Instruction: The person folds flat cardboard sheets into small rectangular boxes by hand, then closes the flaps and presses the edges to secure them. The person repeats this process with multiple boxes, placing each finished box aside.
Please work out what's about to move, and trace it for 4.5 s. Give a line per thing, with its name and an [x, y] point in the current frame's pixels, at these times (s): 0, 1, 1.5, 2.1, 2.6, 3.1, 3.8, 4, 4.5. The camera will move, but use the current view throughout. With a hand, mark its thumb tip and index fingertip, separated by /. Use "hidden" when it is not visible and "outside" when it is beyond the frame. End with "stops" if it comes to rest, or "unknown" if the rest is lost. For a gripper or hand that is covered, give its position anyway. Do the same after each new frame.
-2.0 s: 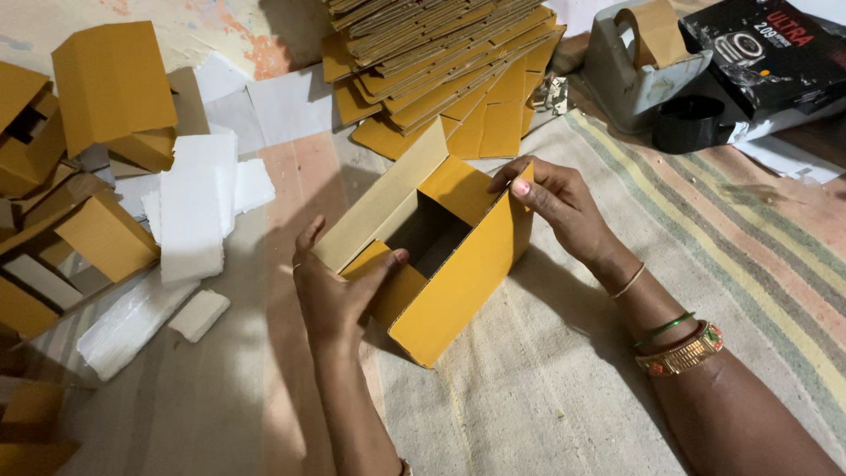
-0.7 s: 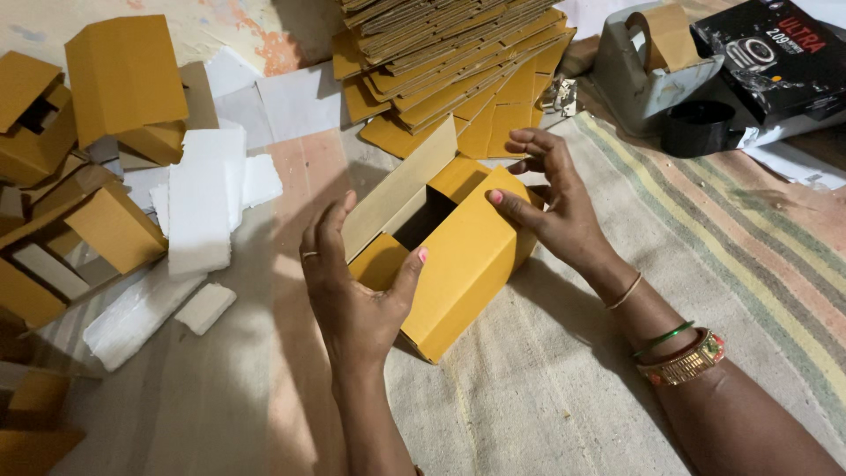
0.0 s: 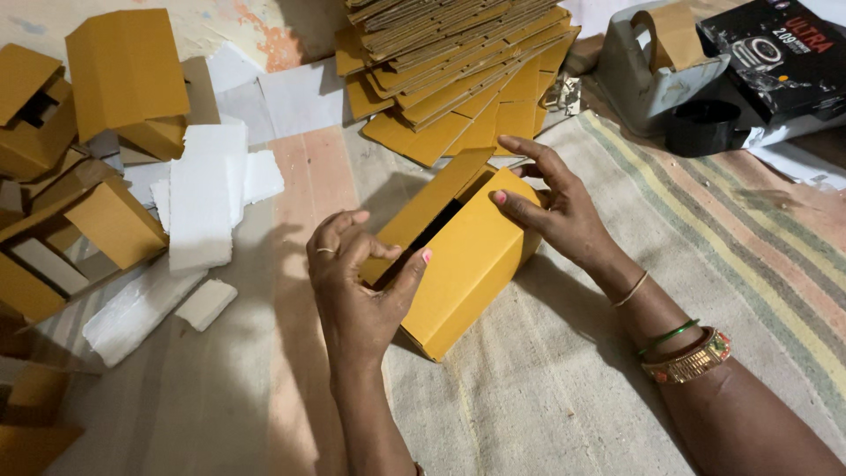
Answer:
small yellow cardboard box: [447, 246] [447, 250] [446, 252] [443, 248] [457, 233] [467, 222] [500, 242] [507, 253] [506, 252]
left hand: [423, 255]/[388, 261] [415, 256]/[351, 249] [407, 272]/[367, 265] [398, 270]/[368, 251] [410, 257]/[369, 216] [471, 278]/[387, 197] [530, 368]/[528, 342] [534, 384]/[511, 357] [506, 350]/[496, 329]
right hand: [498, 200]/[502, 144] [501, 182]/[498, 169] [501, 183]/[503, 184] [504, 179]/[501, 176] [538, 173]/[538, 171] [570, 190]/[557, 159] [575, 150]/[563, 189] [575, 155]/[565, 201] [574, 158]/[553, 192]

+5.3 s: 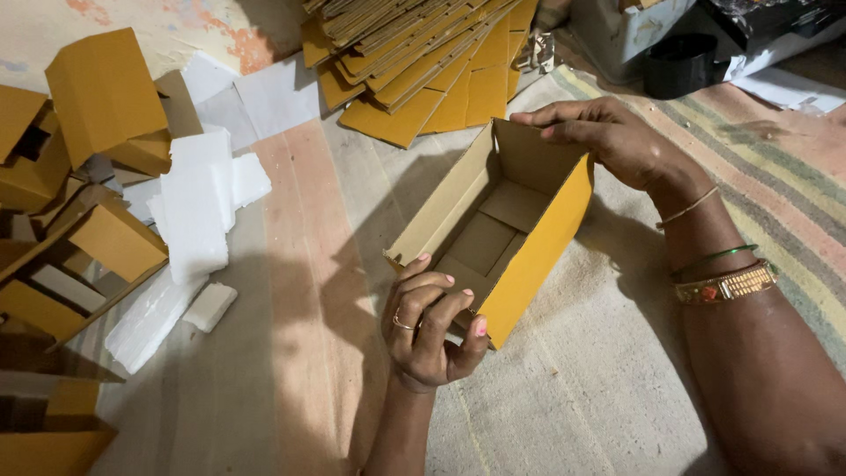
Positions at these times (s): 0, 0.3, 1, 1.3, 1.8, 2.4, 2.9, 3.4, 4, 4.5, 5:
small yellow cardboard box: [494, 225] [498, 228] [505, 235] [503, 234] [503, 235] [510, 233] [508, 235] [508, 236] [499, 236] stops
left hand: [477, 320]/[466, 300] [469, 326]/[443, 272] [445, 286]/[414, 225] [448, 287]/[414, 222] [427, 282]/[415, 219] [442, 272]/[426, 217] [456, 290]/[423, 218] [472, 296]/[411, 236] [435, 298]/[466, 266] [447, 272]/[447, 249] [458, 267]/[425, 229]
right hand: [553, 134]/[526, 129] [550, 130]/[528, 131] [530, 149]/[526, 162] [532, 136]/[532, 179] [525, 154]/[526, 185] [539, 192]/[534, 185] [545, 196]/[533, 183] [541, 212]/[507, 164] [523, 161]/[497, 165] [545, 193]/[503, 176] [530, 194]/[510, 141]

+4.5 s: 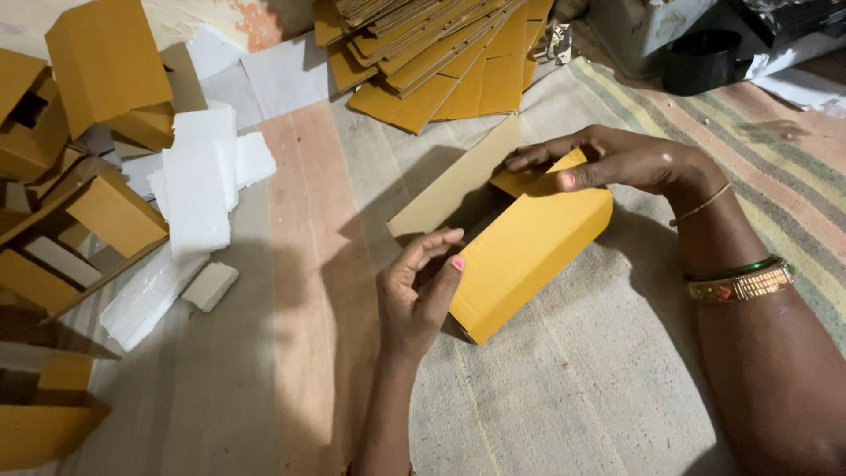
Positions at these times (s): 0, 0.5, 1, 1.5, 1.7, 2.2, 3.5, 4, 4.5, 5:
small yellow cardboard box: [509, 231] [509, 231] [517, 242] [514, 243] [512, 244] [505, 242] [467, 196] [461, 200] stops
left hand: [455, 261]/[455, 239] [465, 257]/[434, 218] [474, 271]/[435, 268] [460, 258]/[437, 279] [461, 260]/[418, 244] [458, 287]/[436, 251] [411, 235]/[413, 254] [396, 222]/[417, 224] [417, 225]/[420, 249] [407, 227]/[417, 221]
right hand: [559, 185]/[514, 168] [541, 187]/[522, 132] [551, 186]/[544, 160] [543, 179]/[551, 164] [544, 182]/[565, 161] [545, 184]/[547, 159] [521, 131]/[522, 117] [427, 250]/[414, 191] [463, 182]/[479, 109] [517, 137]/[532, 83]

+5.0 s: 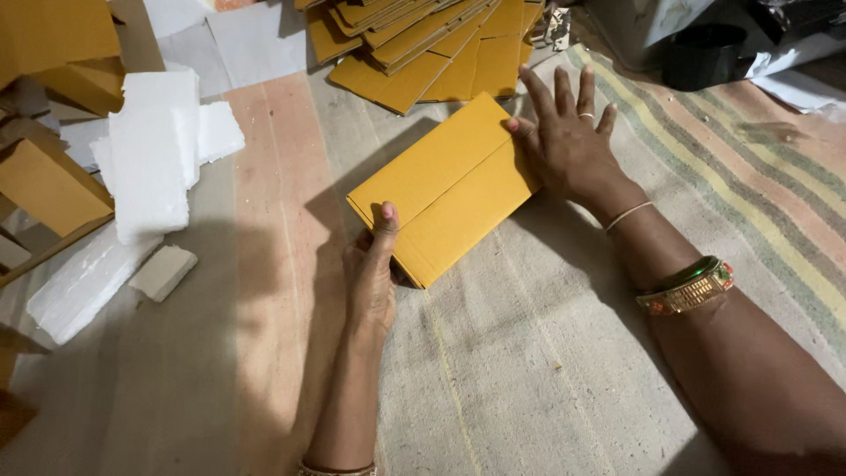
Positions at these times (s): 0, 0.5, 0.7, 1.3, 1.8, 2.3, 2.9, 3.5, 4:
small yellow cardboard box: [447, 189] [461, 188] [457, 190] [472, 196] [465, 204] [486, 178] [477, 179] [438, 182] [428, 193]
left hand: [388, 214]/[398, 209] [395, 222]/[392, 247] [391, 227]/[389, 231] [466, 262]/[440, 228] [460, 258]/[439, 228] [462, 269]/[436, 232] [429, 241]/[451, 224] [488, 246]/[449, 179] [470, 175]/[380, 137]
right hand: [508, 125]/[526, 69] [515, 133]/[510, 144] [519, 142]/[508, 148] [513, 104]/[519, 76] [492, 112]/[483, 125] [618, 52]/[556, 110] [595, 55]/[532, 110] [489, 129]/[482, 138] [472, 141]/[462, 159]

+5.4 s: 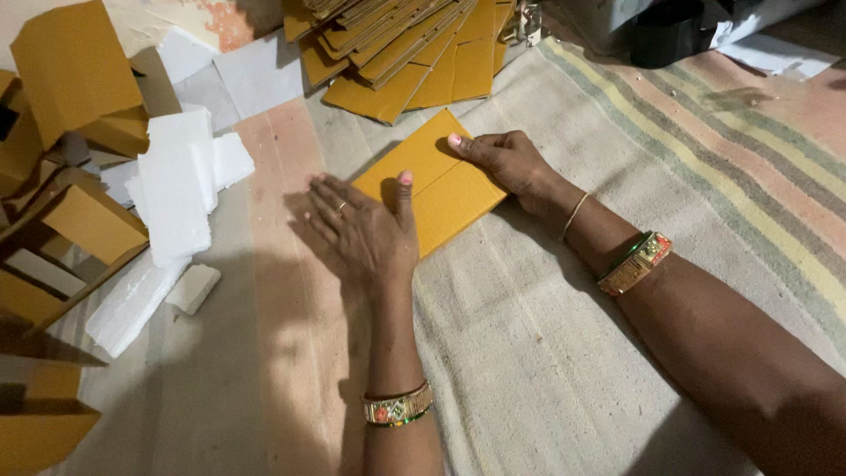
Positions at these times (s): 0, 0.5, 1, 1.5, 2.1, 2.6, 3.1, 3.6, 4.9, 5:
small yellow cardboard box: [423, 189] [459, 159] [494, 153] [469, 170] [472, 154] [446, 176] [447, 184] [472, 159] [462, 153] [462, 153]
left hand: [405, 177]/[320, 178] [441, 212]/[412, 185] [471, 224]/[433, 171] [468, 213]/[431, 174] [473, 182]/[341, 144] [476, 158]/[418, 143] [367, 169]/[378, 197] [452, 203]/[434, 177] [434, 186]/[406, 167] [432, 186]/[405, 168]
right hand: [449, 137]/[445, 161] [521, 81]/[497, 97] [416, 188]/[412, 162] [525, 69]/[507, 79] [582, 25]/[550, 94] [528, 80]/[516, 142] [526, 71]/[526, 135] [559, 40]/[550, 72] [561, 35]/[533, 95] [557, 40]/[531, 96]

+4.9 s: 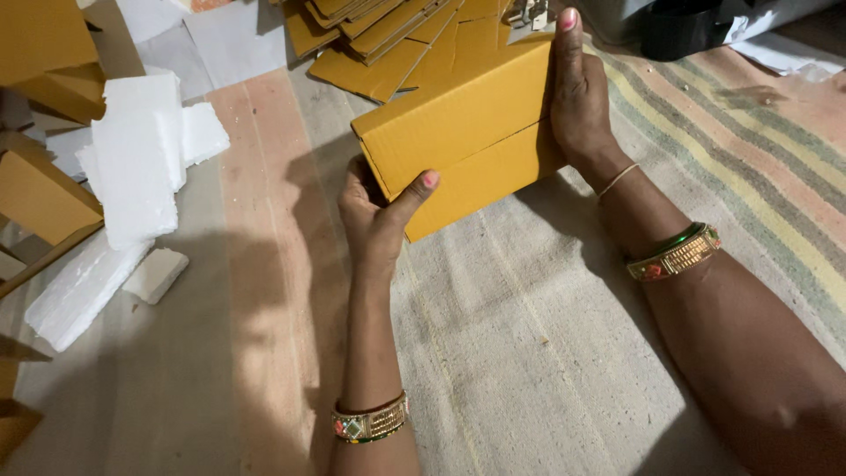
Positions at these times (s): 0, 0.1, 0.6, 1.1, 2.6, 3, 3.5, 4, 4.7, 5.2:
small yellow cardboard box: [460, 139] [459, 138] [428, 191] [428, 189] [463, 159] [452, 161] [456, 161] [455, 169] [471, 168] hidden
left hand: [430, 172]/[398, 151] [427, 172]/[397, 151] [475, 197]/[475, 84] [507, 221]/[463, 104] [426, 180]/[417, 165] [408, 177]/[402, 158] [409, 179]/[402, 157] [412, 180]/[407, 163] [412, 182]/[412, 182] outside
right hand: [574, 17]/[535, 81] [569, 21]/[533, 83] [500, 69]/[497, 134] [493, 70]/[493, 136] [488, 73]/[532, 20] [463, 242]/[398, 128] [440, 263]/[397, 136] [460, 110]/[481, 61] [544, 54]/[507, 70] [561, 38]/[537, 63]

